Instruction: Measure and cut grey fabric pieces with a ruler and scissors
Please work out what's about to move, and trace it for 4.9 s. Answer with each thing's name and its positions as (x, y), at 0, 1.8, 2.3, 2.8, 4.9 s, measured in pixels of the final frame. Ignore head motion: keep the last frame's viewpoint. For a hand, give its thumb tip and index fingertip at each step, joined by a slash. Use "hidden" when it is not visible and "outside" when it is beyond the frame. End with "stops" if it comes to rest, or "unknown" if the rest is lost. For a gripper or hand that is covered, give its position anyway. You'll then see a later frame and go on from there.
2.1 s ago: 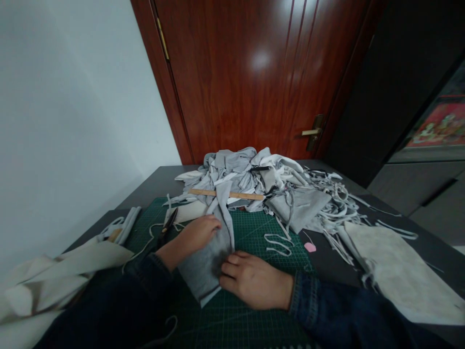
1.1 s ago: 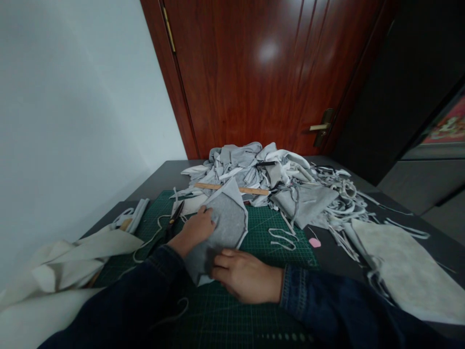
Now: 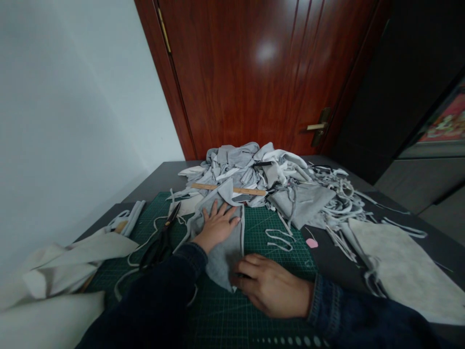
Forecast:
black scissors: (163, 236) hidden hidden outside outside
right hand: (243, 295)/(232, 288) (258, 287)/(244, 296) (257, 286)/(246, 294) (258, 285)/(245, 296) (251, 288)/(242, 288)

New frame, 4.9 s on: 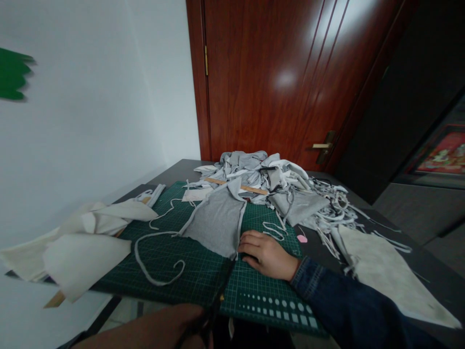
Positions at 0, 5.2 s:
black scissors: (219, 302) (227, 289)
left hand: outside (211, 342)/(211, 341)
right hand: (243, 258)/(236, 256) (257, 260)/(240, 261)

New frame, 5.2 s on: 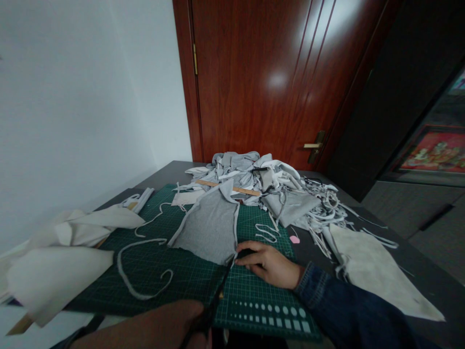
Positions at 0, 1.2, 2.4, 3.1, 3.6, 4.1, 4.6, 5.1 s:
grey fabric piece: (211, 224) (211, 224) (210, 222) (209, 226) (210, 207) (216, 196) stops
black scissors: (218, 299) (222, 291) (223, 286) (191, 194) (196, 173) (204, 200) (213, 202) (207, 204)
left hand: outside outside/(219, 343) (228, 333)/(226, 338) (187, 210)/(186, 204) (192, 185)/(192, 179) (212, 198)/(209, 208) (222, 206)/(221, 207) (215, 206)/(215, 208)
right hand: (250, 265)/(233, 267) (248, 267)/(234, 267) (244, 249)/(234, 247) (231, 204)/(224, 199) (237, 177)/(228, 167) (234, 220)/(222, 223) (230, 224)/(228, 227) (237, 227)/(229, 227)

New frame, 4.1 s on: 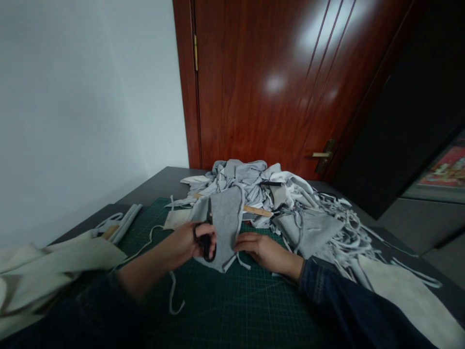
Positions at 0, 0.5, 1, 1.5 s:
black scissors: (209, 230) (219, 229) (210, 231) (211, 230)
left hand: (219, 228)/(214, 239) (232, 237)/(229, 235) (222, 237)/(221, 235) (224, 235)/(222, 235)
right hand: (244, 251)/(230, 256) (240, 257)/(237, 261) (250, 263)/(239, 262) (252, 269)/(238, 267)

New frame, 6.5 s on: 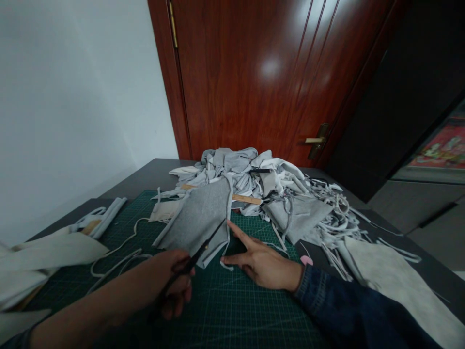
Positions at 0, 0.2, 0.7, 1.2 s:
black scissors: (191, 264) (196, 221) (203, 220) (203, 221)
left hand: (188, 276)/(189, 271) (191, 246)/(190, 242) (206, 242)/(202, 233) (206, 243)/(202, 235)
right hand: (246, 265)/(222, 264) (235, 278)/(214, 269) (226, 244)/(209, 242) (233, 253)/(220, 250)

